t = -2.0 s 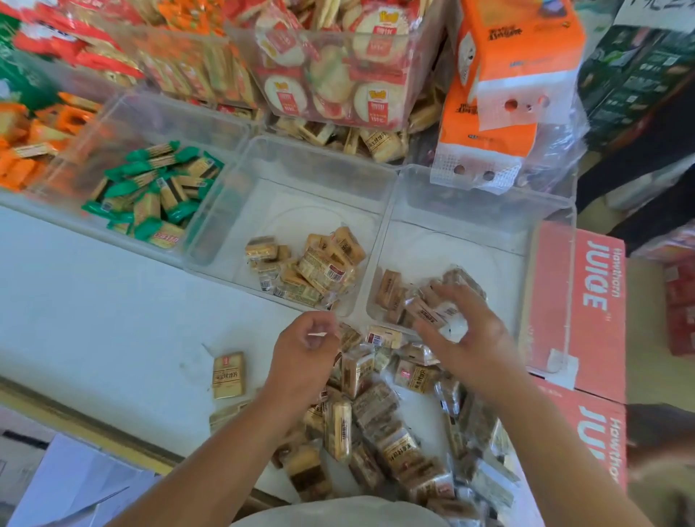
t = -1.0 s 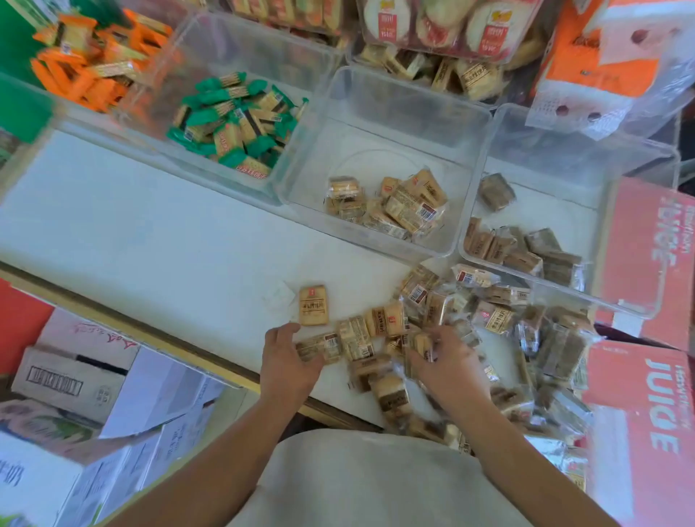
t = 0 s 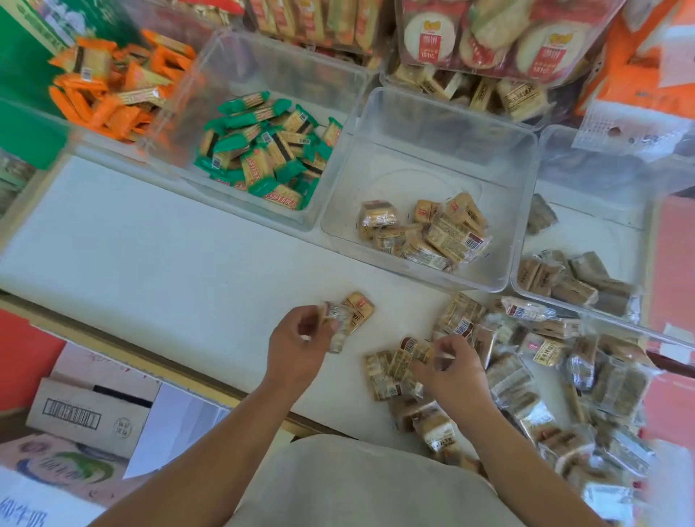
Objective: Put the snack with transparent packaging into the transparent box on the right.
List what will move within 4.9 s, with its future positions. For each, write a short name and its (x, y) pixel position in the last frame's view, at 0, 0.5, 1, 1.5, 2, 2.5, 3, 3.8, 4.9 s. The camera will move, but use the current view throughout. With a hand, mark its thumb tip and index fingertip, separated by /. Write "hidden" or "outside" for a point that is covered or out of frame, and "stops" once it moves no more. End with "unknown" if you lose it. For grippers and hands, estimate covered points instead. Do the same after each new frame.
light biscuit in clear wrapper: (357, 310) (374, 322) (363, 311) (388, 203) hidden hidden hidden hidden hidden
light biscuit in clear wrapper: (336, 324) (365, 338) (371, 323) (372, 207) hidden hidden hidden hidden hidden
light biscuit in clear wrapper: (380, 375) (380, 375) (380, 375) (380, 375) (383, 380) (385, 377) (427, 483) (509, 489) (520, 451)
bunch of light wrapped biscuits: (413, 361) (430, 335) (459, 270) (449, 236) (448, 258) stops
light biscuit in clear wrapper: hidden hidden hidden hidden hidden hidden (491, 425) (495, 412) (505, 372)
light biscuit in clear wrapper: (437, 430) (437, 430) (437, 430) (437, 430) (437, 430) (437, 430) (437, 430) hidden (429, 413)
left hand: (334, 322)/(320, 309) (376, 338)/(358, 323) (384, 344)/(357, 312) (386, 217)/(358, 201) (385, 405)/(363, 351) (390, 384)/(373, 354) (437, 490)/(432, 448) (507, 495)/(477, 456) (441, 416)/(415, 397)
right hand: (411, 363)/(431, 348) (424, 337)/(450, 319) (456, 273)/(490, 261) (468, 230)/(488, 208) (445, 389)/(446, 384) (484, 418)/(477, 420) (526, 454)/(517, 428) (541, 458)/(533, 445) (523, 453)/(541, 375)

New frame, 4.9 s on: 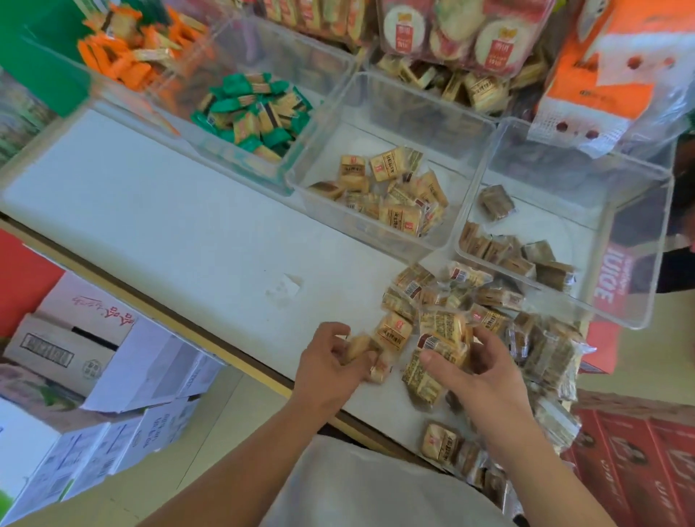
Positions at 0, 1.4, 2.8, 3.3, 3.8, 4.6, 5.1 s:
light biscuit in clear wrapper: (443, 327) (434, 170) (442, 173) stops
light biscuit in clear wrapper: (367, 355) (368, 168) hidden hidden hidden hidden hidden
brown biscuit in clear wrapper: hidden hidden hidden hidden (504, 378) (504, 349) (491, 351)
brown biscuit in clear wrapper: hidden hidden hidden hidden hidden (432, 338) (464, 343)
left hand: (372, 351)/(352, 332) (367, 173)/(358, 159) (350, 379)/(349, 349) (431, 389)/(440, 364) (471, 379)/(440, 312) (453, 346)/(445, 324) (498, 357)/(483, 334)
right hand: (422, 358)/(463, 316) (427, 144)/(447, 136) (410, 306)/(409, 300) (446, 340)/(453, 337) (525, 371)/(535, 359) (506, 350)/(529, 348) (533, 329)/(528, 307)

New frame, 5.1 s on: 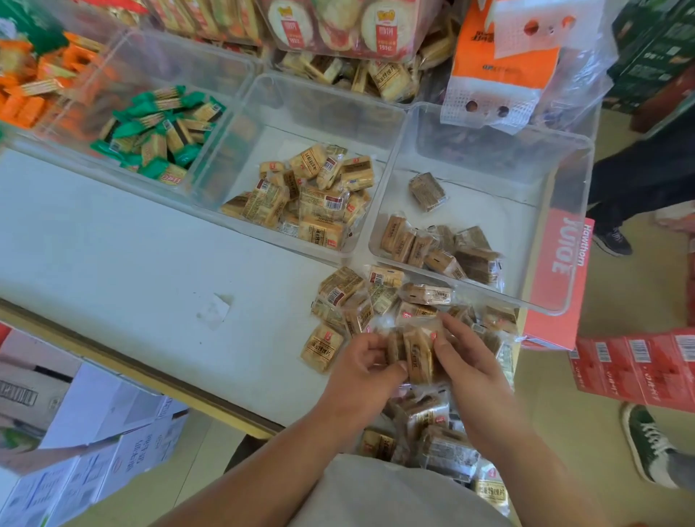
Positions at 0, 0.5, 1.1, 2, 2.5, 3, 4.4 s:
brown biscuit in clear wrapper: (421, 354) (446, 350) (460, 320) (447, 235) stops
brown biscuit in clear wrapper: (397, 348) (387, 322) (373, 289) (392, 234) stops
brown biscuit in clear wrapper: hidden hidden (352, 399) (352, 399) (352, 399) (352, 399) (322, 385)
left hand: (408, 368)/(397, 344) (394, 383)/(378, 355) (387, 296)/(370, 283) (315, 334)/(311, 324) (344, 320)/(338, 282) (380, 336)/(376, 306) (379, 460)/(367, 379)
right hand: (438, 336)/(435, 312) (445, 346)/(457, 327) (468, 305)/(476, 290) (410, 306)/(412, 290) (354, 311)/(355, 298) (461, 333)/(493, 315) (400, 414)/(463, 406)

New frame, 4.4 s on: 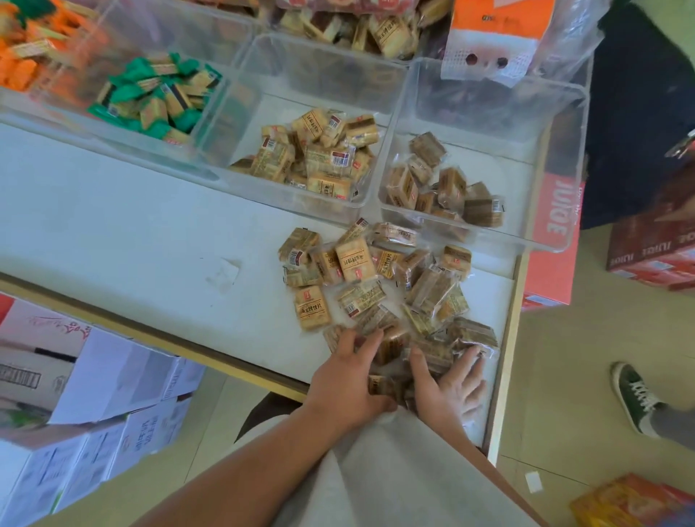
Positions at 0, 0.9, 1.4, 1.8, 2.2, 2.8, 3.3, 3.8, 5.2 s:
bunch of brown wrapped biscuits: (472, 337) (454, 338) (453, 317) (411, 247) (450, 167) (441, 191) stops
brown biscuit in clear wrapper: (431, 290) (431, 290) (431, 290) (431, 290) (431, 290) (424, 287) (445, 267) (460, 137) (467, 153)
brown biscuit in clear wrapper: (376, 323) (346, 312) (346, 312) (348, 308) (350, 304) (354, 299) (394, 257) (405, 154) hidden
bunch of brown wrapped biscuits: hidden hidden hidden hidden (363, 242) (363, 242) (363, 242) (363, 242) (344, 315)
brown biscuit in clear wrapper: (336, 338) (302, 324) stops
left hand: (397, 399)/(380, 327) (396, 380)/(365, 357) (405, 347)/(391, 316) (381, 247)/(380, 213) (369, 238)/(368, 230) (373, 296)/(363, 279) (397, 257)/(383, 261) (402, 164)/(393, 155) (359, 324)/(329, 290)
right hand: (416, 353)/(473, 347) (445, 353)/(466, 317) (430, 328)/(461, 305) (422, 222)/(419, 208) (430, 178)/(464, 135) (424, 290)/(440, 266) (428, 270)/(442, 244) (478, 138)/(499, 136) (392, 342)/(404, 332)

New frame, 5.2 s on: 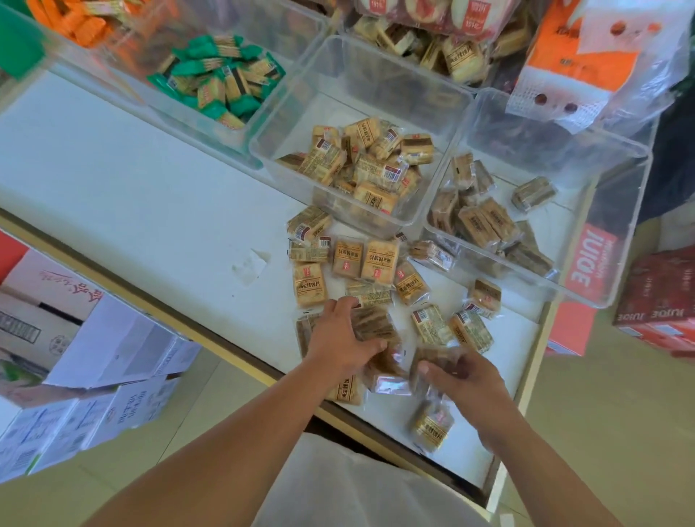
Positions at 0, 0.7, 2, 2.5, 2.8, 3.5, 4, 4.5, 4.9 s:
bunch of brown wrapped biscuits: (376, 331) (442, 195) (476, 225) (476, 225) (476, 225) hidden hidden hidden hidden
brown biscuit in clear wrapper: (437, 365) (519, 192) (512, 225) (512, 225) (512, 225) hidden hidden hidden hidden
brown biscuit in clear wrapper: (307, 332) (307, 332) (307, 332) (321, 331) (329, 331) (469, 195) hidden hidden hidden
brown biscuit in clear wrapper: (409, 283) (409, 283) (409, 283) (406, 279) (409, 285) (513, 181) hidden hidden hidden
brown biscuit in clear wrapper: hidden (386, 403) (386, 403) (386, 403) (386, 403) (386, 403) (386, 403) (387, 407) (387, 373)
left hand: (384, 342)/(357, 301) (435, 196)/(411, 185) (304, 345)/(284, 313) (332, 348)/(306, 325) (334, 346)/(313, 318) (477, 195)/(463, 188) (368, 346)/(354, 330) (387, 426)/(373, 384) (400, 386)/(376, 371)
right hand: (419, 368)/(430, 359) (541, 180)/(532, 190) (379, 357)/(381, 349) (397, 292)/(414, 273) (401, 300)/(417, 279) (524, 188)/(533, 179) (440, 343)/(443, 335) (417, 437)/(437, 395) (435, 392)/(437, 368)

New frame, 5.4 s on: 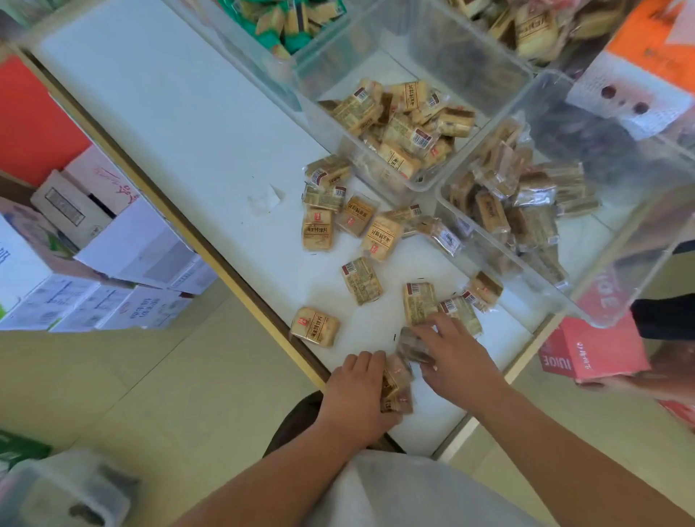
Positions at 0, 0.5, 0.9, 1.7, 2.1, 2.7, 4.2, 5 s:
brown biscuit in clear wrapper: (416, 346) (438, 272) (522, 182) hidden hidden hidden hidden hidden
brown biscuit in clear wrapper: (395, 373) (362, 275) (455, 179) (517, 159) stops
brown biscuit in clear wrapper: (397, 399) (372, 279) (470, 178) hidden hidden hidden hidden hidden
light biscuit in clear wrapper: (315, 326) hidden hidden hidden (323, 317) (337, 278) (310, 286) (310, 286)
light biscuit in clear wrapper: (462, 315) (462, 315) (462, 315) hidden hidden hidden (430, 302) (427, 312)
light biscuit in clear wrapper: (419, 302) (419, 302) (419, 302) (419, 302) (419, 302) (408, 284) (386, 304) (386, 304)
brown biscuit in clear wrapper: (483, 290) (483, 290) (483, 290) (483, 290) (483, 290) (483, 290) (453, 277) (431, 264)
brown biscuit in clear wrapper: (440, 235) (440, 235) (440, 235) (440, 235) (440, 235) (431, 229) (393, 263) (393, 263)
left hand: (401, 410)/(382, 353) (383, 290)/(359, 286) (484, 187)/(453, 180) (348, 291)/(335, 272) (335, 322)/(300, 289) (336, 262)/(321, 244) (386, 321)/(381, 270) (332, 209)/(326, 203)
right hand: (430, 372)/(414, 334) (431, 275)/(438, 249) (513, 192)/(544, 153) (434, 281)/(434, 272) (410, 308)/(408, 287) (419, 265)/(435, 223) (410, 292)/(428, 267) (409, 300)/(437, 286)

